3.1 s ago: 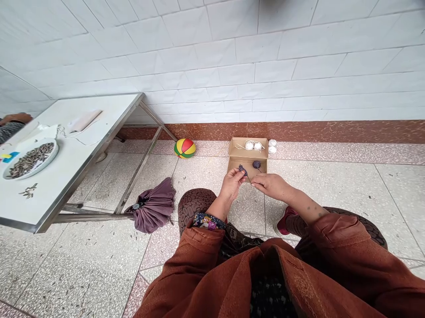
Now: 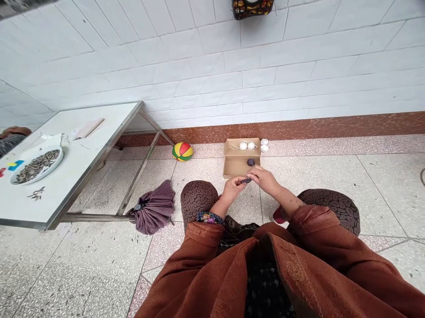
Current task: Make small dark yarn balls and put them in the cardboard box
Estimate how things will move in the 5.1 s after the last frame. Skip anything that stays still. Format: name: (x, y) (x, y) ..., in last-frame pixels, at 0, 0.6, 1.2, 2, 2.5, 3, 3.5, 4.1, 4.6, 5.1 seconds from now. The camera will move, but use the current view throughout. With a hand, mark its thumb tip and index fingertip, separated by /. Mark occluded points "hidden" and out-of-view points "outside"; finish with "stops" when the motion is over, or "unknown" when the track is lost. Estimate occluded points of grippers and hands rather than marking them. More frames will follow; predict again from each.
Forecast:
small dark yarn ball with trailing strand: (246, 180) (245, 187) (247, 186) (257, 188) (247, 188) (246, 187) (253, 192) (240, 188) (235, 187) (238, 193)
left hand: (248, 183)/(245, 179) (252, 190)/(247, 187) (254, 190)/(249, 186) (258, 191)/(251, 186) (250, 191)/(246, 189) (247, 191)/(241, 186) (252, 196)/(246, 192) (248, 195)/(248, 195) (233, 192)/(234, 188) (236, 194)/(238, 189)
right hand: (248, 175)/(247, 177) (249, 188)/(249, 190) (251, 191)/(250, 193) (252, 175)/(252, 179) (246, 189)/(246, 192) (247, 195)/(245, 196) (247, 179)/(247, 182) (250, 192)/(248, 194) (258, 201)/(256, 203) (259, 209)/(257, 207)

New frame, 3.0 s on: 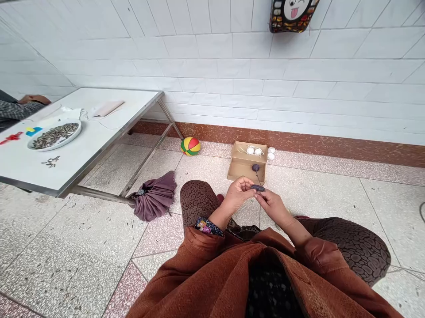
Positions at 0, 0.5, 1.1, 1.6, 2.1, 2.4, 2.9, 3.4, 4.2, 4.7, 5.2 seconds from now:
small dark yarn ball with trailing strand: (258, 188) (263, 193) (246, 190) (238, 188) (239, 195) (244, 189) (253, 177) (244, 154) (269, 167) (261, 182) (250, 186)
left hand: (258, 192)/(252, 186) (262, 197)/(256, 192) (256, 196)/(256, 196) (236, 193)/(237, 190) (237, 196)/(239, 192) (238, 195)/(240, 196) (252, 178)/(252, 180) (247, 155)/(244, 155) (269, 171)/(269, 166) (258, 185)/(258, 182) (251, 190)/(251, 186)
right hand: (256, 196)/(253, 196) (259, 180)/(258, 184) (257, 194)/(255, 196) (258, 206)/(257, 208) (258, 215)/(256, 212) (258, 214)/(256, 213) (256, 181)/(253, 170) (248, 171)/(246, 174) (266, 185)/(263, 189) (266, 191)/(269, 200) (251, 201)/(258, 208)

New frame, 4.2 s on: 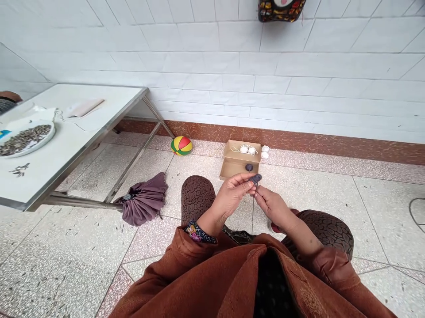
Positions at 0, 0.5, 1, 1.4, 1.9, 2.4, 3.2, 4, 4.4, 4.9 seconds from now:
small dark yarn ball with trailing strand: (256, 178) (245, 197) (236, 199) (239, 203) (242, 207) (240, 201) (238, 197) (242, 204) (234, 194) (235, 196)
left hand: (255, 184)/(255, 177) (242, 202)/(243, 196) (236, 203)/(237, 197) (242, 207)/(239, 204) (240, 208)/(238, 203) (238, 202)/(236, 199) (236, 199)/(234, 197) (242, 206)/(241, 200) (235, 199)/(229, 194) (236, 203)/(233, 193)
right hand: (254, 195)/(251, 198) (253, 204)/(257, 213) (236, 216)/(245, 222) (240, 198)/(246, 205) (246, 191)/(248, 201) (243, 195)/(245, 202) (241, 199)/(238, 193) (242, 195)/(240, 193) (236, 206)/(233, 210) (239, 190)/(237, 195)

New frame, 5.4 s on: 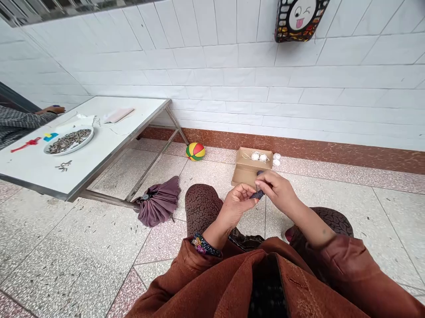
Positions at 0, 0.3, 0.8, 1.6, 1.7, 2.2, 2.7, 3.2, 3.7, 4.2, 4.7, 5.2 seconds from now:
small dark yarn ball with trailing strand: (258, 194) (246, 175) (255, 169) (257, 181) (257, 181) (261, 183) (256, 184) (264, 190) (253, 185) (258, 191) (260, 188) (260, 188)
left hand: (260, 200)/(253, 194) (249, 181)/(242, 177) (259, 176)/(251, 171) (260, 186)/(254, 179) (260, 187)/(254, 180) (264, 190)/(258, 184) (260, 189)/(253, 183) (268, 197)/(262, 184) (259, 192)/(254, 189) (262, 198)/(261, 192) (265, 194)/(263, 190) (263, 192)/(260, 188)
right hand: (256, 184)/(256, 189) (249, 197)/(247, 201) (255, 182)/(252, 186) (260, 189)/(257, 194) (258, 193)/(256, 196) (263, 186)/(260, 188) (257, 199)/(253, 199) (265, 186)/(263, 192) (258, 202)/(255, 204) (264, 201)/(258, 202) (267, 198)/(260, 198) (262, 208)/(255, 207)

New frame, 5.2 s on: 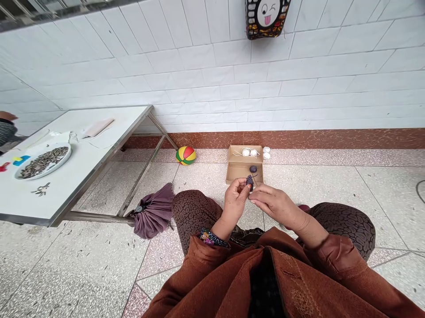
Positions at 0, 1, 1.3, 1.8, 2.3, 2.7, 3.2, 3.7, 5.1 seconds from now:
small dark yarn ball with trailing strand: (250, 182) (255, 189) (259, 191) (247, 185) (244, 182) (240, 188) (233, 184) (238, 187) (253, 198)
left hand: (253, 185)/(250, 182) (257, 194)/(254, 190) (262, 197)/(257, 183) (251, 188)/(247, 184) (247, 188)/(241, 179) (246, 191)/(237, 180) (238, 187)/(226, 177) (240, 192)/(232, 176) (250, 202)/(249, 180)
right hand: (254, 200)/(247, 200) (261, 179)/(256, 180) (260, 184)/(256, 189) (252, 201)/(248, 203) (247, 184)/(246, 189) (242, 185)/(241, 188) (237, 199)/(235, 202) (244, 196)/(242, 199) (251, 194)/(251, 196)

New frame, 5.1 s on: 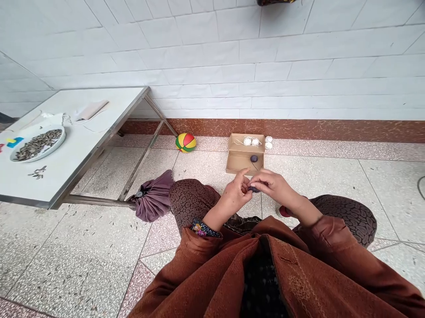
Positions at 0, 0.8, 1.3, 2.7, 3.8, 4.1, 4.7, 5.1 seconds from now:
small dark yarn ball with trailing strand: (254, 188) (257, 186) (254, 182) (249, 181) (257, 189) (247, 185) (248, 186) (256, 191)
left hand: (249, 193)/(250, 170) (254, 191)/(249, 171) (252, 188)/(255, 180) (252, 186)/(252, 181) (257, 195)/(252, 188) (251, 188)/(244, 185) (251, 189)/(244, 186) (256, 194)/(250, 189)
right hand: (252, 184)/(251, 187) (256, 181)/(255, 184) (254, 185)/(259, 189) (255, 190)/(254, 193) (255, 181)/(255, 185) (249, 195)/(248, 198) (248, 196)/(247, 199) (254, 182)/(255, 188)

